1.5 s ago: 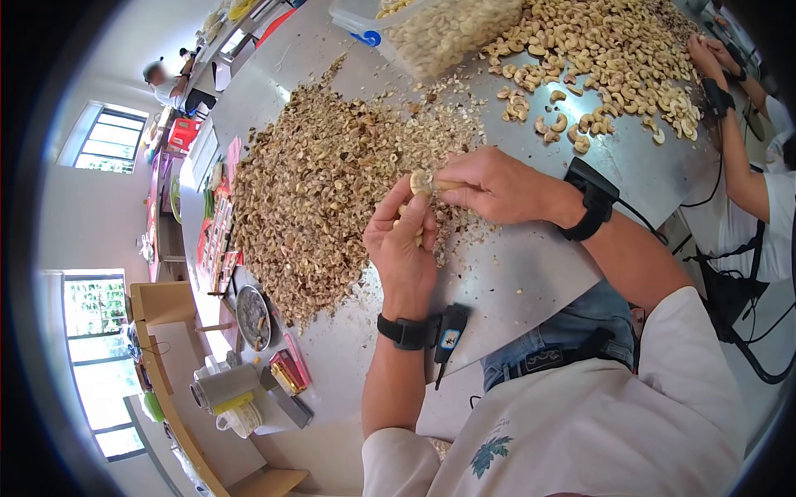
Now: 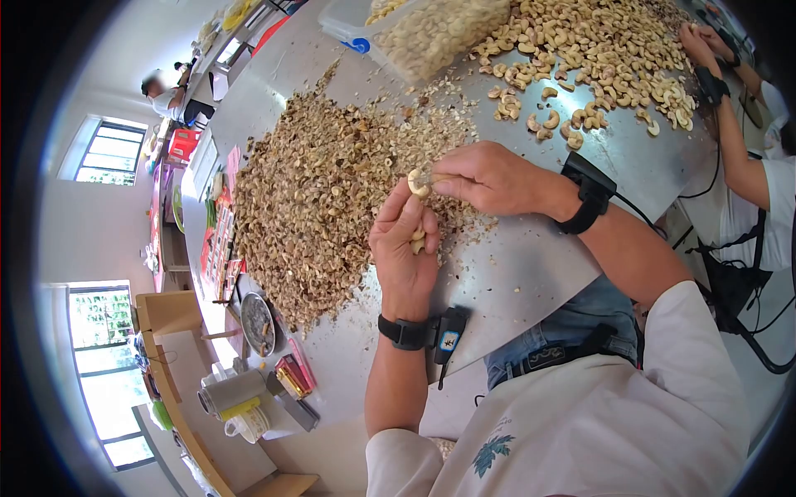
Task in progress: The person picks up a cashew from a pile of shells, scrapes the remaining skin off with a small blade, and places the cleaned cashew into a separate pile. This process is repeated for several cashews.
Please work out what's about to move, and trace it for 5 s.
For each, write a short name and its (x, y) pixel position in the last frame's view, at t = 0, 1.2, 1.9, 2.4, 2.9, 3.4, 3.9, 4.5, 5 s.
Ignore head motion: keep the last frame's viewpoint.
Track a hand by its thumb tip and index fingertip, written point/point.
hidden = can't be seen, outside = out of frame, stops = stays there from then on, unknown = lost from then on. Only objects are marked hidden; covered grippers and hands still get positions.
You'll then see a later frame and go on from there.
small wooden-handled blade: (442, 178) (442, 179) (448, 162) (442, 186) (438, 205) (435, 208) (430, 197) (431, 203) (431, 196)
single cashew: (415, 185) (414, 186) (436, 191) (417, 198) (412, 204) stops
left hand: (413, 199)/(411, 176) (411, 198)/(411, 182) (426, 202)/(429, 177) (396, 194)/(417, 181) (390, 196)/(407, 182) (392, 199)/(412, 187) (388, 197)/(407, 186) (387, 200)/(404, 190) (386, 204)/(397, 186)
right hand: (441, 191)/(451, 188) (445, 191)/(450, 186) (438, 178)/(443, 182) (433, 198)/(448, 207) (442, 212)/(469, 222) (439, 214)/(463, 217) (435, 203)/(446, 205) (434, 218)/(457, 221) (434, 207)/(441, 201)

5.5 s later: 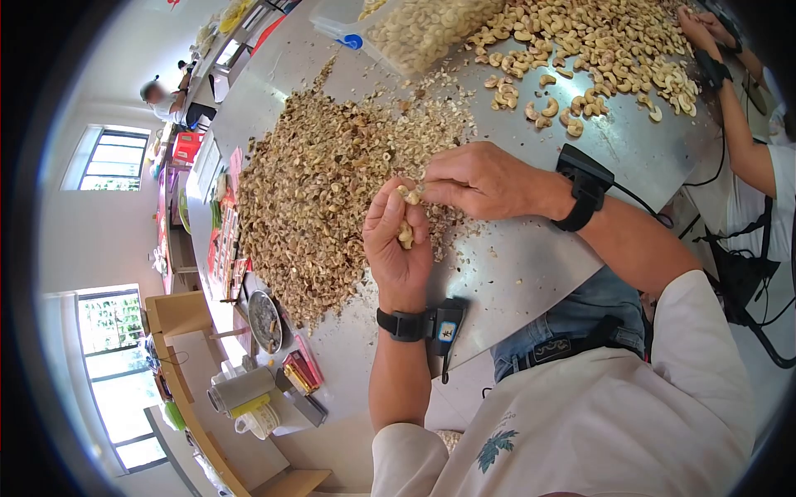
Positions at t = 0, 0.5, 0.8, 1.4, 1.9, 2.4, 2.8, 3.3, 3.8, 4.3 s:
small wooden-handled blade: (425, 185) (444, 175) (445, 170) (444, 168) (440, 150) (429, 174) (429, 173) (431, 179) (428, 177) (433, 166)
single cashew: (408, 195) (412, 191) (404, 189) (431, 197) (421, 181) (405, 178) stops
left hand: (390, 199)/(394, 177) (397, 197)/(398, 174) (403, 198)/(399, 171) (417, 194)/(420, 168) (421, 196)/(415, 169) (406, 192)/(396, 165) stops
right hand: (429, 198)/(440, 192) (425, 204)/(430, 193) (426, 203)/(445, 194) (432, 187)/(449, 183) (432, 170)/(443, 176) (435, 186)/(445, 183) (440, 178)/(443, 168) (441, 188)/(455, 185) (438, 184)/(449, 178) (438, 181)/(444, 175)

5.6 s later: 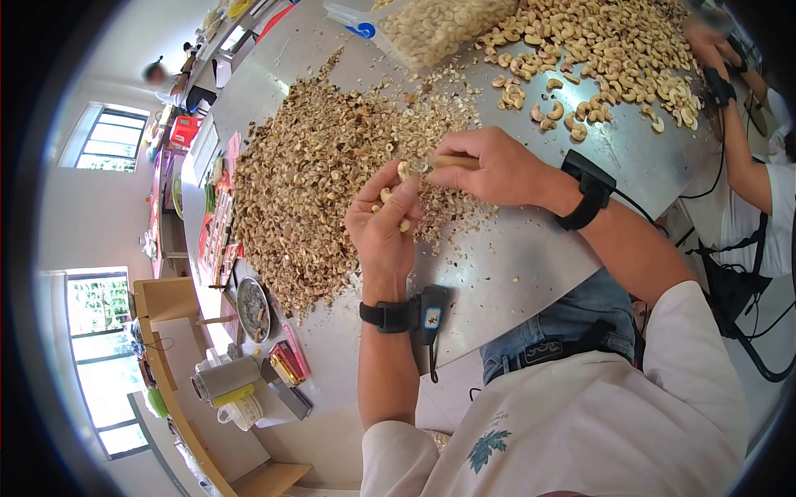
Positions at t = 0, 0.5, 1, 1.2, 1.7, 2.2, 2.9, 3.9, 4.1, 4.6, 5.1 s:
small wooden-handled blade: (448, 162) (457, 143) (461, 141) (460, 141) (425, 168) (431, 159) (436, 152) (434, 157) (438, 155) (434, 153) (434, 170)
single cashew: (405, 170) (431, 173) (444, 181) (444, 182) (395, 167) (401, 171) (409, 174) (412, 176) (438, 189) (422, 171) (411, 167)
handful of cashews: (394, 212) (414, 223) (422, 232) (423, 232) (380, 209) (383, 210) (387, 211) (402, 227) (413, 233) (413, 225) (390, 205)
left hand: (412, 183)/(400, 162) (422, 186)/(419, 176) (431, 190)/(436, 175) (433, 191)/(438, 177) (398, 183)/(396, 173) (406, 188)/(402, 177) (409, 190)/(409, 181) (406, 190)/(410, 179) (427, 196)/(432, 186) (416, 184)/(417, 170) (413, 184)/(401, 172)
right hand: (439, 178)/(447, 170) (438, 163)/(438, 164) (443, 164)/(439, 156) (441, 165)/(439, 160) (434, 178)/(439, 171) (438, 168)/(446, 164) (439, 160)/(454, 161) (441, 162)/(441, 160) (436, 169)/(437, 178) (437, 162)/(447, 169) (443, 178)/(455, 177)

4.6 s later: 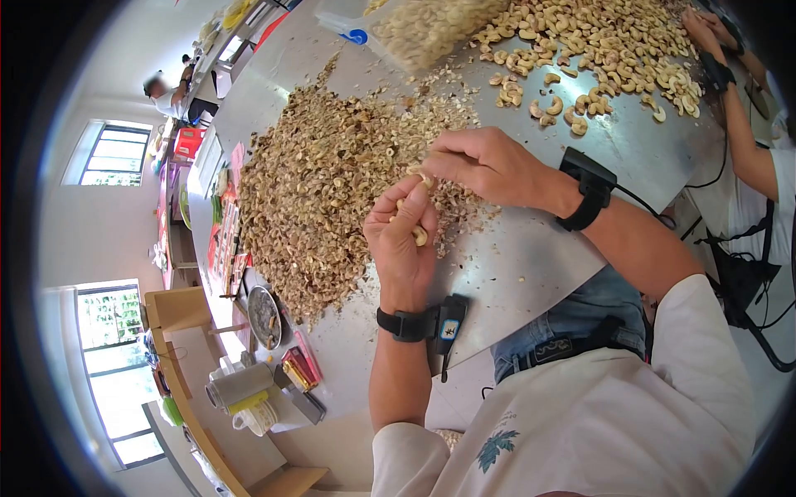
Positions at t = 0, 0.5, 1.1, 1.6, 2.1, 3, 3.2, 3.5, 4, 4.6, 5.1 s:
small wooden-handled blade: (432, 157) (433, 173) (437, 173) (440, 172) (446, 176) (441, 184) (438, 185) (432, 174) (427, 175) (432, 165) (428, 176)
single cashew: (422, 175) (410, 172) (420, 183) (426, 186) (427, 188) (425, 190) (425, 191) (418, 182) (404, 171) stops
handful of cashews: (415, 230) (391, 211) (402, 219) (406, 219) (402, 210) (403, 211) (403, 211) (406, 229) (402, 231) (406, 235) (408, 234)
left hand: (416, 189)/(417, 175) (413, 189)/(401, 177) (421, 194)/(410, 179) (427, 197)/(419, 182) (431, 198)/(419, 184) (430, 201)/(419, 190) (430, 202)/(419, 191) (418, 193)/(415, 180) (399, 188)/(404, 172) stops
right hand: (435, 166)/(446, 172) (442, 181)/(455, 179) (448, 176)/(455, 169) (453, 176)/(466, 173) (455, 184)/(471, 178) (450, 191)/(459, 182) (450, 189)/(454, 181) (442, 175)/(451, 168) (441, 179)/(447, 172) (443, 169)/(449, 161) (442, 182)/(449, 174)

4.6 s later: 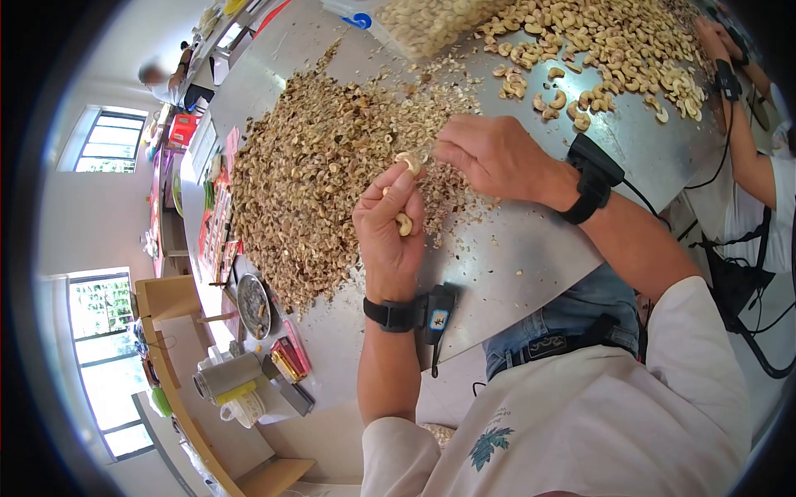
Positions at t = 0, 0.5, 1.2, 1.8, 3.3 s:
small wooden-handled blade: (433, 152) (428, 163) (435, 157) (443, 137) (449, 140)
handful of cashews: (403, 222) (405, 222) (406, 220) (407, 223) (419, 232)
left hand: (400, 175)/(407, 160) (402, 174)/(409, 161) (407, 174)/(411, 160) (413, 178)/(417, 163) (433, 201)/(437, 176)
right hand: (444, 156)/(451, 148) (443, 169)/(450, 162) (446, 158)/(456, 152) (451, 139)/(459, 133) (442, 164)/(450, 168)

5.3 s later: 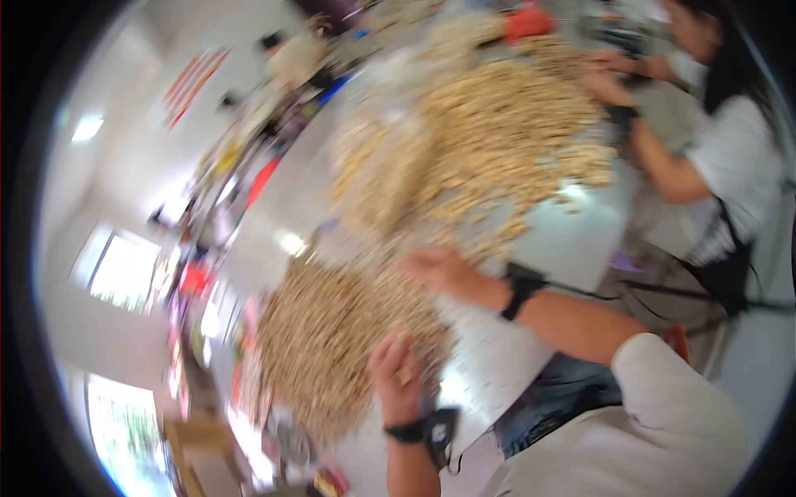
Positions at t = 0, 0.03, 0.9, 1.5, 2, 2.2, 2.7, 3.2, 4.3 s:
small wooden-handled blade: hidden hidden (395, 320) (391, 328) (395, 326) (397, 321) (399, 317) (399, 298) (400, 325)
single cashew: hidden hidden (374, 332) (376, 332) (380, 333) (384, 335) (391, 336) (394, 337) (378, 332)
handful of cashews: (403, 376) (403, 376) (385, 374) stops
left hand: (398, 341)/(401, 333) (396, 340)/(399, 332) (373, 342)/(373, 330) (374, 342)/(379, 334) (375, 344)/(380, 335) (378, 343)/(382, 334) (383, 344)/(390, 338) (386, 344)/(393, 341) (372, 343)/(378, 333)
right hand: (404, 265)/(396, 270) (402, 270)/(393, 274) (401, 327)/(398, 318) (403, 331)/(396, 323) (407, 328)/(398, 320) (409, 323)/(401, 316) (409, 322)/(403, 314) (411, 309)/(407, 300) (405, 333)/(405, 326)

